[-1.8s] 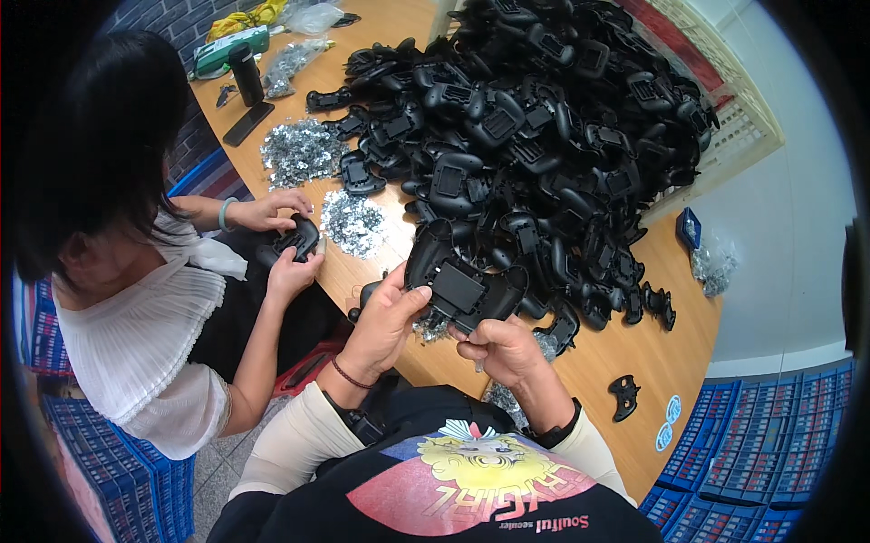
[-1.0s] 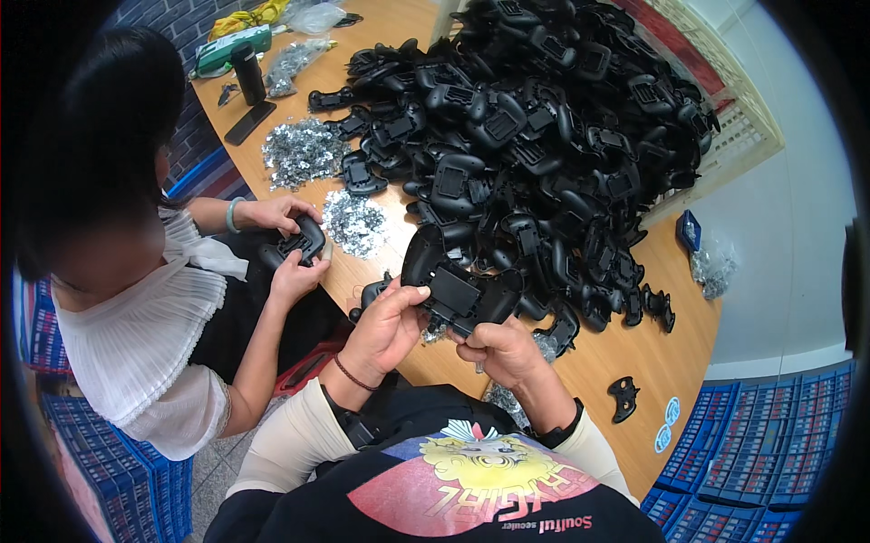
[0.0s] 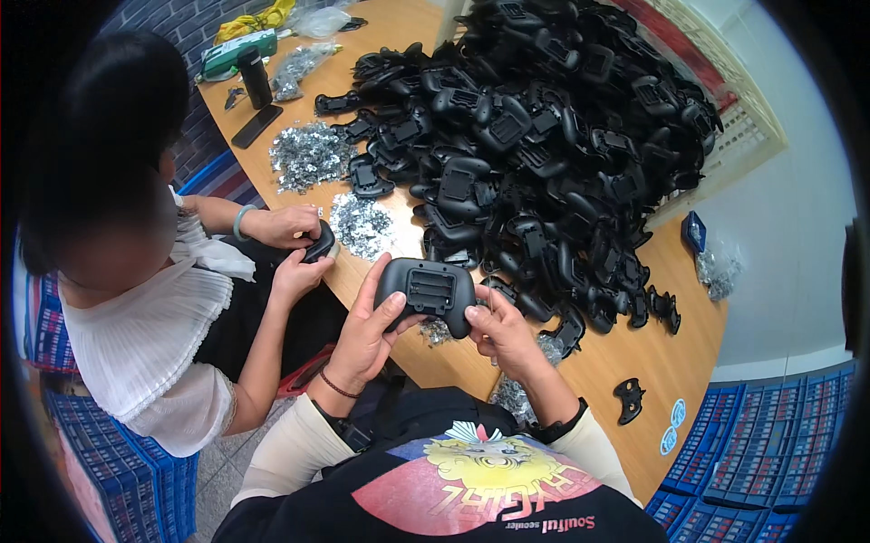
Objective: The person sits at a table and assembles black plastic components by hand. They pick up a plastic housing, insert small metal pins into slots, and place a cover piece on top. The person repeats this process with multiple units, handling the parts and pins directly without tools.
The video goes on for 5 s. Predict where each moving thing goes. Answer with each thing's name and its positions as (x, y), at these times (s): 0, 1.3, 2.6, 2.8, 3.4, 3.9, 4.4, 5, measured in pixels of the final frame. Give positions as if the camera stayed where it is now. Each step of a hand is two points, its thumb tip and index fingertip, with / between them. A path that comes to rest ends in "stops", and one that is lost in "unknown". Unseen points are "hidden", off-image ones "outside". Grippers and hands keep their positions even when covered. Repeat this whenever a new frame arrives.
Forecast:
black game controller shell: (428, 291) (386, 336) (321, 304) (315, 290) (363, 323) (354, 311) (385, 334) (408, 334)
thin metal pick tool: hidden hidden hidden hidden (505, 290) hidden hidden (479, 304)
small metal battery contact plate: hidden hidden (346, 159) (354, 164) (475, 309) (485, 367) (467, 335) (458, 314)
left hand: (398, 295)/(395, 260) (373, 327)/(387, 319) (307, 295)/(318, 277) (299, 275)/(309, 250) (340, 300)/(358, 294) (331, 294)/(342, 282) (364, 315)/(379, 302) (393, 316)/(410, 304)
right hand: (471, 308)/(466, 289) (410, 278)/(404, 275) (349, 154)/(350, 159) (361, 159)/(361, 161) (481, 309)/(472, 302) (486, 359)/(480, 367) (473, 327)/(459, 332) (469, 310)/(450, 313)

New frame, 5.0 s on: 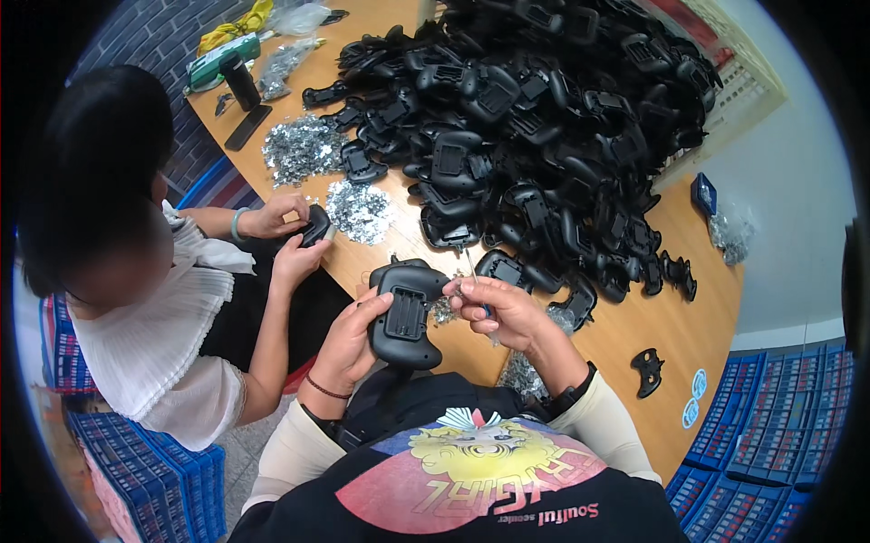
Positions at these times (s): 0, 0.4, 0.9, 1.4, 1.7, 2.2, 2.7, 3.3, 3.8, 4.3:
black game controller shell: (405, 315) (415, 309) (430, 306) (434, 309) (434, 308) (429, 310) (427, 314) (429, 317) (430, 319) (430, 311)
thin metal pick tool: (476, 278) (480, 275) (467, 260) (465, 262) (465, 266) (446, 272) (459, 292) (459, 295) (438, 296) (440, 312)
small metal battery contact plate: (455, 291) (454, 288) (442, 280) (438, 282) (436, 282) (433, 286) hidden hidden hidden hidden
left hand: (387, 297)/(405, 284) (396, 298)/(413, 279) (408, 290)/(421, 277) (408, 290)/(421, 277) (407, 292)/(421, 277) (401, 295)/(416, 278) (403, 302)/(418, 283) (408, 304)/(421, 282) (399, 299)/(418, 280) (401, 312)/(416, 280)
right hand: (465, 285)/(447, 291) (467, 282)/(455, 288) (445, 274)/(443, 279) (441, 278)/(441, 280) (439, 279)/(440, 281) (439, 290)/(443, 275) (441, 299)/(445, 283) (442, 300)/(446, 286) (443, 301)/(438, 289) (449, 308)/(439, 295)

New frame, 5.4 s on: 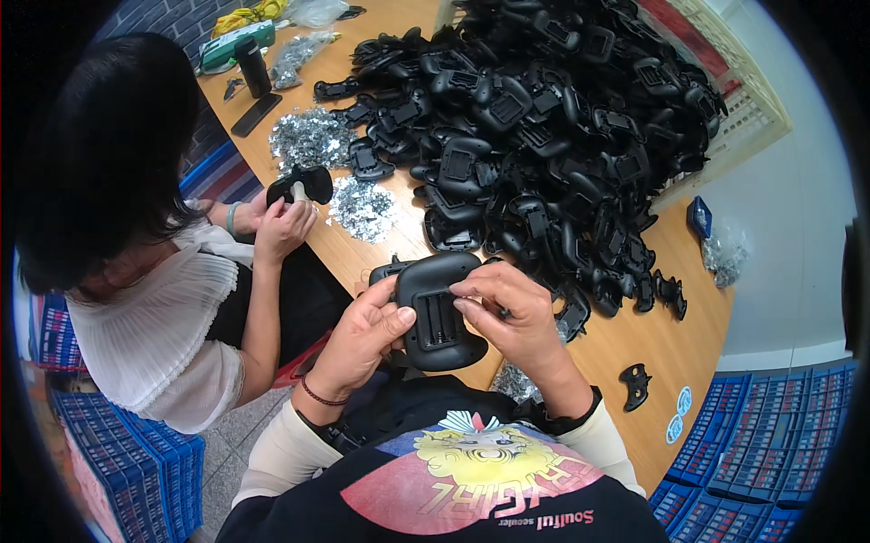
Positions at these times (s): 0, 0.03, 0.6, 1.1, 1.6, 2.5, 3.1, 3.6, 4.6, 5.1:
black game controller shell: (438, 314) (438, 314) (438, 319) (440, 318) (441, 318) (431, 330) (425, 335) (418, 340) (426, 335) (427, 335)
thin metal pick tool: (472, 299) (472, 299) (447, 305) (456, 294) (463, 301) (461, 296) (445, 310) (441, 314) (457, 305) (452, 311)
left hand: (412, 306)/(419, 276) (412, 307)/(419, 276) (410, 304)/(425, 284) (414, 300)/(429, 283) (413, 303)/(426, 281) (414, 311)/(424, 285) (411, 308)/(417, 298) (416, 316)/(414, 304) (412, 304)/(420, 299) (410, 302)/(420, 298)
right hand: (463, 308)/(462, 288) (463, 308)/(461, 289) (456, 308)/(451, 290) (459, 302)/(454, 285) (460, 307)/(453, 285) (462, 310)/(463, 300) (446, 317)/(448, 309) (438, 326)/(441, 318) (447, 315)/(449, 307) (448, 317)/(450, 309)

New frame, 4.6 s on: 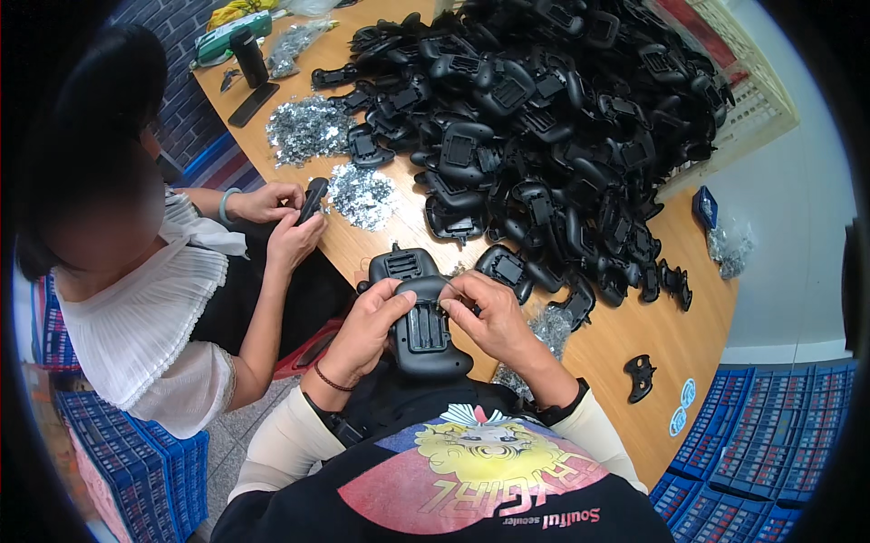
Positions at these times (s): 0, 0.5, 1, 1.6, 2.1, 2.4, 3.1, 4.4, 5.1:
black game controller shell: (427, 326) (428, 325) (429, 326) (432, 329) (397, 309) (401, 312) (412, 317) (416, 319) (423, 322)
thin metal pick tool: (458, 295) (454, 301) (469, 274) (464, 277) (484, 317) (481, 326) (477, 285) (480, 305) (476, 322)
left hand: (411, 294)/(420, 288) (409, 291)/(420, 287) (410, 292)/(417, 283) (413, 299)/(423, 278) (377, 287)/(386, 276) (383, 291)/(393, 280) (387, 289)/(402, 284) (395, 297)/(410, 289) (399, 299)/(413, 289)
right hand: (448, 304)/(450, 297) (449, 307)/(451, 298) (455, 299)/(459, 295) (452, 303)/(456, 296) (482, 325)/(487, 325) (480, 331)/(483, 328) (481, 294)/(484, 288) (481, 316)/(485, 309) (475, 333)/(479, 329)

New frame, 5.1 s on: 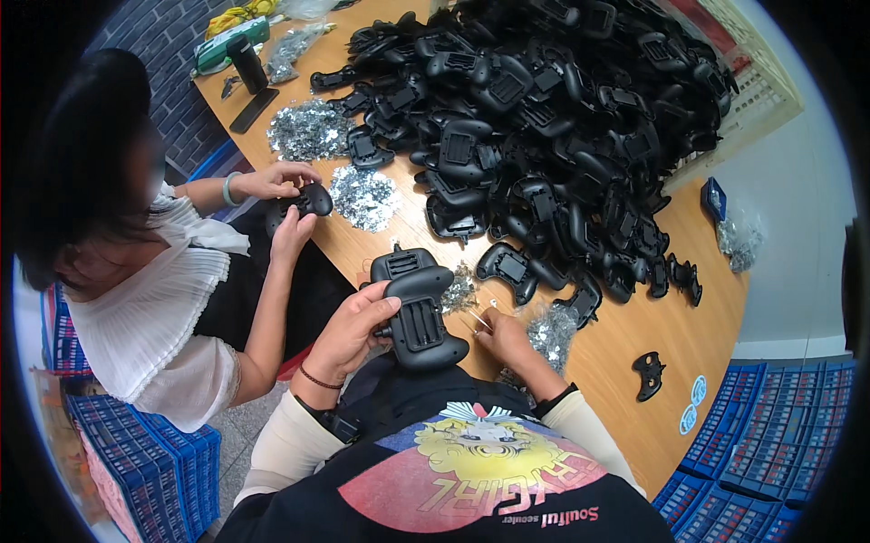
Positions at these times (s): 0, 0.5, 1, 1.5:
black game controller shell: (421, 322) (433, 322) (468, 309) (500, 258)
thin metal pick tool: (480, 320) (520, 294) (544, 254) (597, 236)
small metal spring contact: (492, 304) (496, 304) (510, 293) hidden
left hand: (396, 300)/(411, 289) (400, 297)/(421, 285) (439, 282)/(450, 277) (424, 284)/(495, 207)
right hand: (479, 332)/(483, 327) (502, 308)/(500, 307) (522, 278)/(516, 274) (573, 249)/(565, 255)

